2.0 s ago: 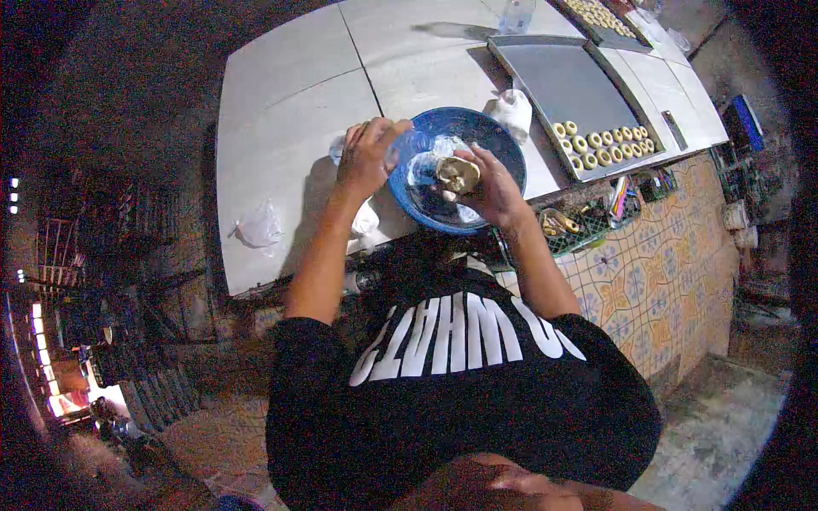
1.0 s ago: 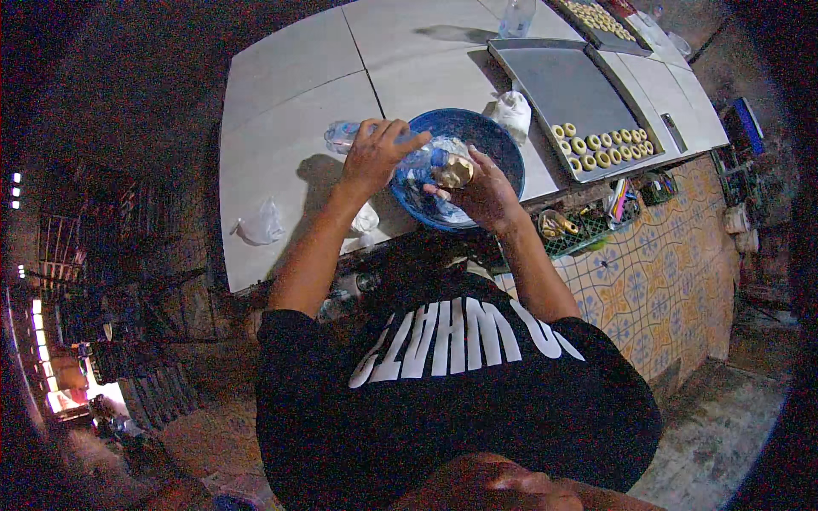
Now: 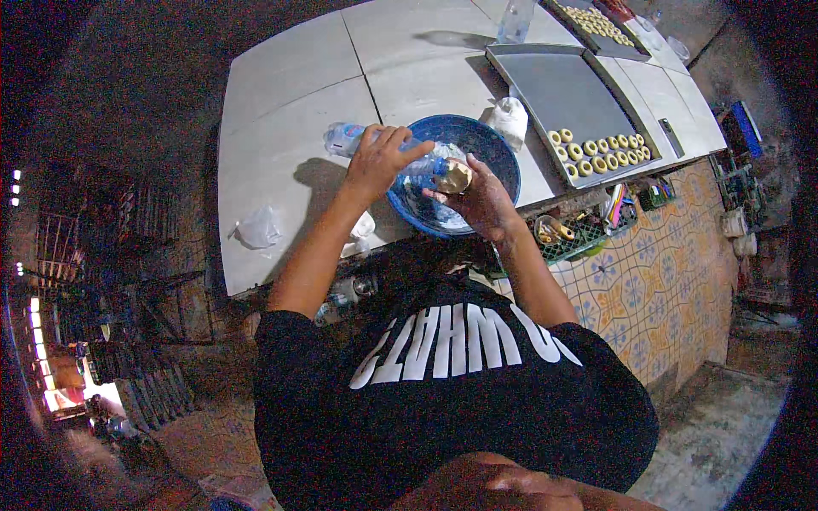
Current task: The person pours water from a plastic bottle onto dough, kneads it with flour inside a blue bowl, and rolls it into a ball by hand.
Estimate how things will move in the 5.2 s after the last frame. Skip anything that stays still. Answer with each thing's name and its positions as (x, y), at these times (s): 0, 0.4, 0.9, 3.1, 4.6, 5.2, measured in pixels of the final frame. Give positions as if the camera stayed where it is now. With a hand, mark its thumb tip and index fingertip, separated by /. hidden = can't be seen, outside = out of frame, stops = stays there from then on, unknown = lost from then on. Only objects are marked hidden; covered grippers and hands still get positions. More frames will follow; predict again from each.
clear uncapped plastic bottle: (382, 152) (382, 150) (385, 150) (335, 146) stops
left hand: (398, 153)/(431, 145) (404, 152)/(432, 144) (403, 152)/(435, 144) (425, 181)/(424, 170) (452, 186)/(442, 158) (434, 166)/(432, 154)
right hand: (469, 154)/(442, 155) (471, 153)/(445, 155) (474, 153)/(445, 156) (453, 193)/(452, 173) (490, 159)/(497, 133) (456, 168)/(453, 156)

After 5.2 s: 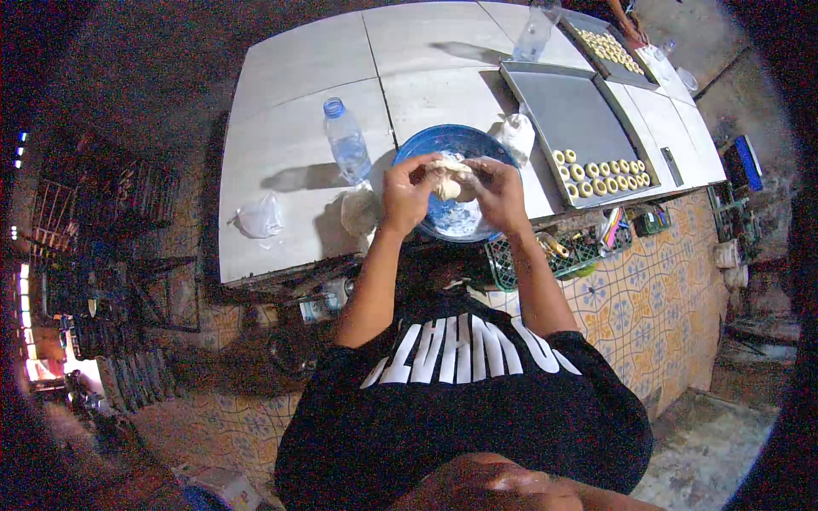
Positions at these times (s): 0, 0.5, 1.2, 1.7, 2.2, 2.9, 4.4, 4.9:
pale lump of dough: (449, 178) (451, 153) (455, 175) (458, 178) (452, 169) (453, 180) (473, 156) (484, 150)
left hand: (441, 174)/(440, 162) (442, 165)/(426, 143) (442, 188)/(458, 155) (454, 202)/(464, 157) (434, 178)/(442, 151) (464, 197)/(450, 154) (477, 152)/(463, 135) (475, 158)/(473, 156)
right hand: (462, 178)/(460, 166) (487, 155)/(477, 143) (453, 183)/(443, 173) (470, 181)/(456, 169) (463, 189)/(460, 168) (467, 188)/(454, 173) (491, 170)/(476, 154) (498, 149)/(493, 146)

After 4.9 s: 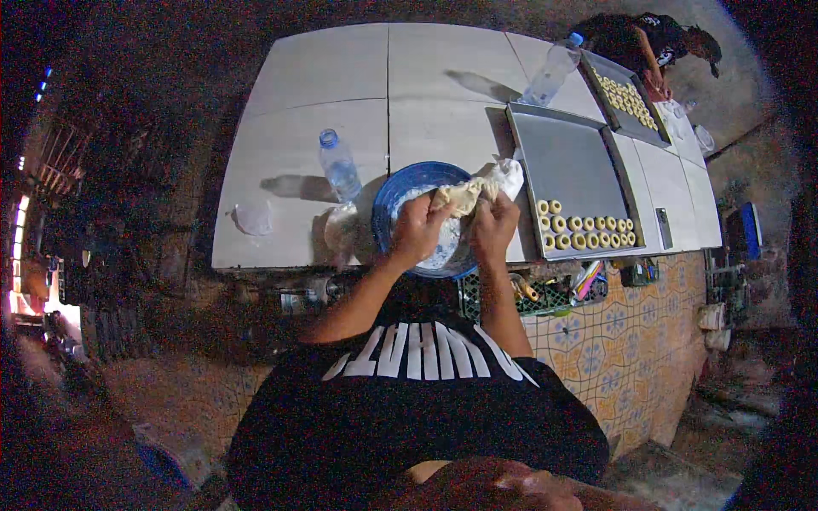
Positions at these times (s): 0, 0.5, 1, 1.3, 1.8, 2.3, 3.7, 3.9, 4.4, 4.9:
pale lump of dough: (463, 195) (430, 165) (461, 190) (463, 188) (437, 189) (458, 198) (460, 199) (462, 195) (460, 191) (436, 183)
left hand: (451, 203)/(452, 199) (430, 167)/(438, 158) (446, 199)/(471, 187) (444, 199)/(477, 173) (439, 196)/(446, 173) (438, 189)/(464, 179) (446, 187)/(466, 176) (445, 203)/(465, 182) (449, 204)/(446, 158) (440, 180)/(437, 169)
right hand: (476, 196)/(473, 191) (441, 207)/(434, 165) (453, 192)/(445, 187) (463, 190)/(455, 184) (446, 205)/(434, 193) (450, 209)/(454, 193) (462, 214)/(470, 183) (466, 196)/(474, 182) (461, 195)/(463, 174) (451, 197)/(450, 173)

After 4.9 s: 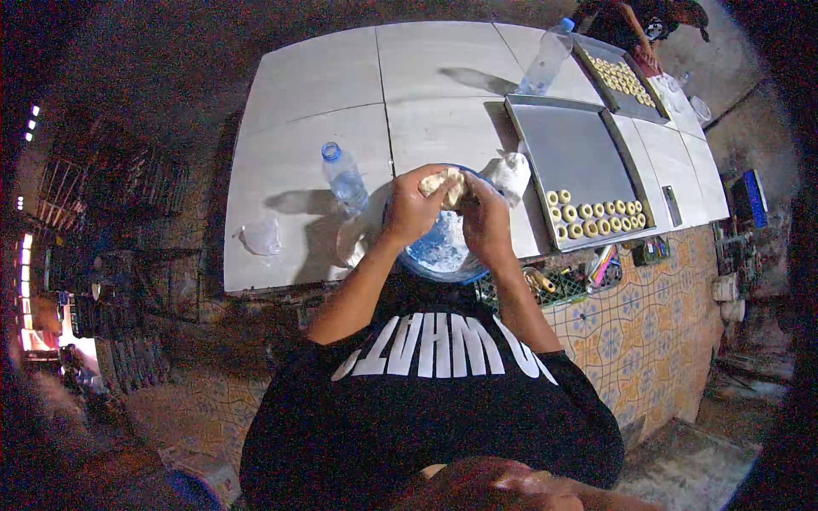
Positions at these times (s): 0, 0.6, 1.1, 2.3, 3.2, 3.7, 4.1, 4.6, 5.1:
pale lump of dough: (446, 187) (453, 198) (460, 204) (450, 200) (445, 208) (461, 196) (470, 201) (497, 204) (483, 204)
left hand: (451, 183)/(445, 172) (461, 211)/(468, 185) (450, 204)/(460, 179) (436, 185)/(452, 175) (457, 222)/(468, 189) (459, 174)/(467, 184) (473, 213)/(482, 183) (486, 192)/(515, 178) (489, 196)/(485, 186)
right hand: (463, 200)/(459, 175) (453, 207)/(468, 178) (474, 210)/(458, 187) (444, 222)/(445, 194) (447, 219)/(442, 216) (463, 223)/(458, 199) (464, 218)/(483, 183) (502, 205)/(494, 190) (478, 203)/(469, 196)

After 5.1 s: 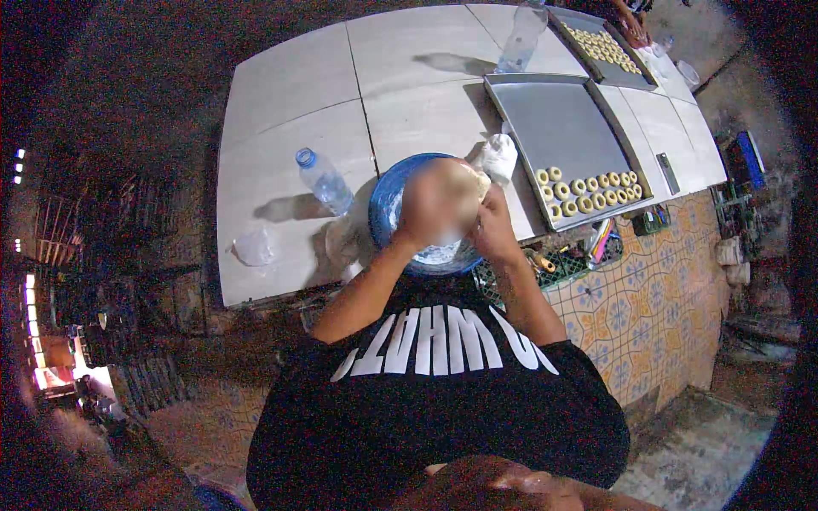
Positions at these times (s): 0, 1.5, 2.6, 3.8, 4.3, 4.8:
pale lump of dough: (467, 192) (429, 192) (456, 197) (422, 250) (443, 179) (437, 239)
left hand: (471, 183)/(466, 173) (406, 172)/(424, 181) (456, 198)/(460, 187) (381, 217)/(365, 188) (389, 211)/(384, 178) (383, 211)/(379, 180)
right hand: (461, 191)/(451, 185) (420, 204)/(416, 200) (437, 211)/(442, 187) (433, 252)/(417, 240) (435, 190)/(430, 173) (453, 249)/(430, 235)

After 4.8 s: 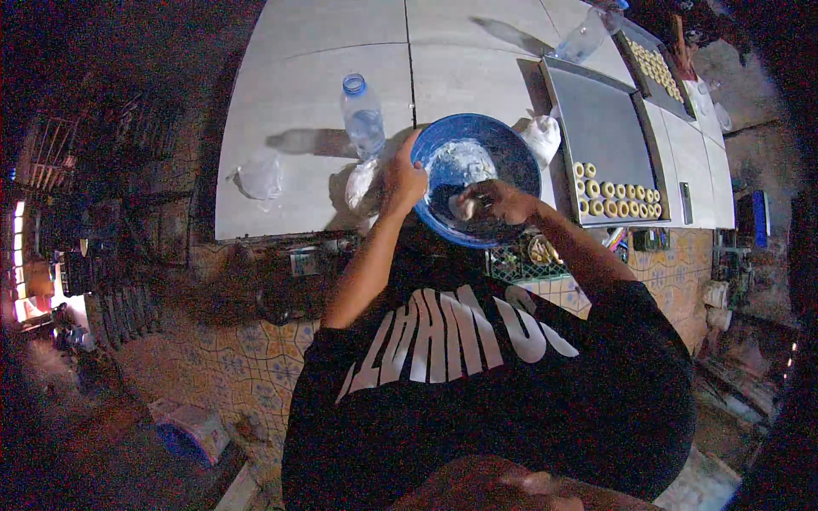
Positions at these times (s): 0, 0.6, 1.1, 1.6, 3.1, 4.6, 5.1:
pale lump of dough: (468, 204) (486, 165) (444, 152) (488, 149) (460, 202) (471, 171) (489, 155)
left hand: (415, 163)/(418, 130) (422, 160)/(427, 125) (422, 155)/(428, 120) (422, 153)/(429, 119) (436, 134)/(437, 122) (423, 142)/(426, 124) (422, 147)/(420, 110)
right hand: (484, 219)/(460, 199) (476, 173)/(487, 153) (441, 169)/(435, 145) (477, 159)/(475, 150) (464, 215)/(447, 201) (472, 180)/(473, 174) (493, 169)/(488, 152)

